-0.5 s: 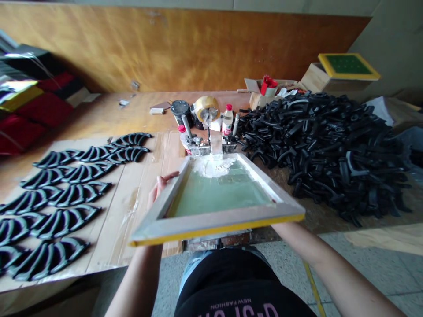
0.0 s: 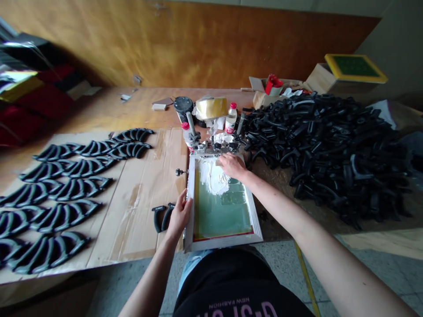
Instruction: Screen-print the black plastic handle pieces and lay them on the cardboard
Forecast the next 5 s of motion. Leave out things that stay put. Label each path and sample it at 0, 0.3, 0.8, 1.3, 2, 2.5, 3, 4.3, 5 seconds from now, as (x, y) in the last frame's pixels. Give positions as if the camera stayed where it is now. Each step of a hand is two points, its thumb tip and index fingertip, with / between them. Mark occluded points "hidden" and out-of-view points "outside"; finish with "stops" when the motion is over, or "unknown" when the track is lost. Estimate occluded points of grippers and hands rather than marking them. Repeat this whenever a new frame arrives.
yellow-edged screen printing frame: (221, 201) (221, 199) (222, 201) (221, 159) (222, 163) (222, 163) (222, 163) (221, 200) (223, 175)
small squeegee: (220, 161) (218, 183) (215, 169) (217, 140) (217, 140) (217, 140) (217, 140) (217, 178) (220, 142)
black plastic handle: hidden hidden hidden (223, 182) hidden hidden hidden (151, 220) hidden
black plastic handle: hidden hidden hidden hidden hidden (285, 179) (219, 183) hidden hidden
left hand: (191, 199)/(187, 191) (192, 199)/(188, 192) (191, 199)/(185, 191) (170, 159)/(175, 152) unknown
right hand: (222, 166)/(220, 166) (225, 189)/(224, 191) (218, 175)/(212, 171) (233, 180)/(233, 172) (292, 187)/(294, 190) (281, 185)/(285, 181) (222, 188)/(219, 181) (225, 181)/(222, 185) (251, 155)/(249, 155)

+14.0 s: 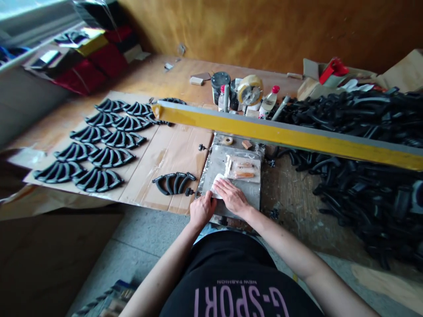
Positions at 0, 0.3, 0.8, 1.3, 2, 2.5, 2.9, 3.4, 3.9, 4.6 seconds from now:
white wiping cloth: (218, 185) (226, 192) (219, 187) (252, 187) (230, 182) (230, 186) (263, 184) (237, 188) (267, 173) (240, 194)
black plastic handle: (211, 197) (215, 191) (211, 198) (213, 188) (223, 200) (221, 202) (220, 185) (223, 191) (228, 188) (230, 205)
left hand: (213, 199)/(212, 198) (214, 198)/(212, 198) (213, 200)/(211, 199) (214, 195)/(212, 198) (225, 197)/(231, 202) (225, 197)/(223, 207) (218, 187)/(223, 189) (230, 193)/(230, 191) (226, 189)/(233, 195) (236, 199)/(232, 206)
right hand: (221, 193)/(211, 186) (229, 197)/(217, 190) (225, 194)/(215, 188) (256, 189)/(249, 184) (237, 185)/(224, 181) (237, 191)/(220, 186) (270, 186)/(263, 180) (246, 195)/(231, 188) (272, 174)/(267, 170) (243, 201)/(230, 194)

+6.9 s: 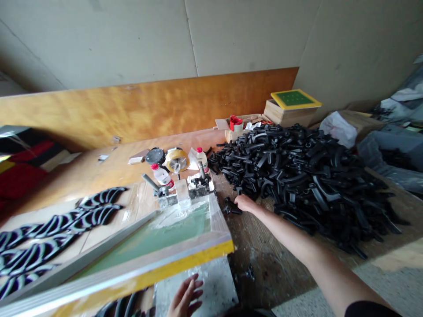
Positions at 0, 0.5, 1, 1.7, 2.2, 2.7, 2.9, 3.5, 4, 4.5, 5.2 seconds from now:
yellow-edged screen printing frame: (149, 247) (149, 247) (149, 247) (155, 245) (155, 270) (187, 272) (187, 271) (187, 273) (164, 269) (165, 233) (165, 233)
small squeegee: (182, 193) (182, 193) (182, 193) (182, 193) (182, 193) (185, 213) (190, 222) (179, 250) (176, 198) stops
black plastic handle: hidden (204, 232) (190, 239) (196, 237) hidden hidden hidden hidden hidden (152, 286) outside
left hand: (194, 279)/(198, 277) (170, 288)/(177, 280) (138, 285)/(148, 274) (105, 251)/(115, 235) (90, 269)/(117, 249) (153, 275)/(153, 258) (153, 275)/(155, 259) (151, 277)/(154, 260) (94, 264)/(127, 247) (165, 275)/(175, 278) outside
right hand: (238, 204)/(235, 205) (210, 236)/(205, 231) (191, 248)/(187, 240) (195, 228)/(194, 222) unknown

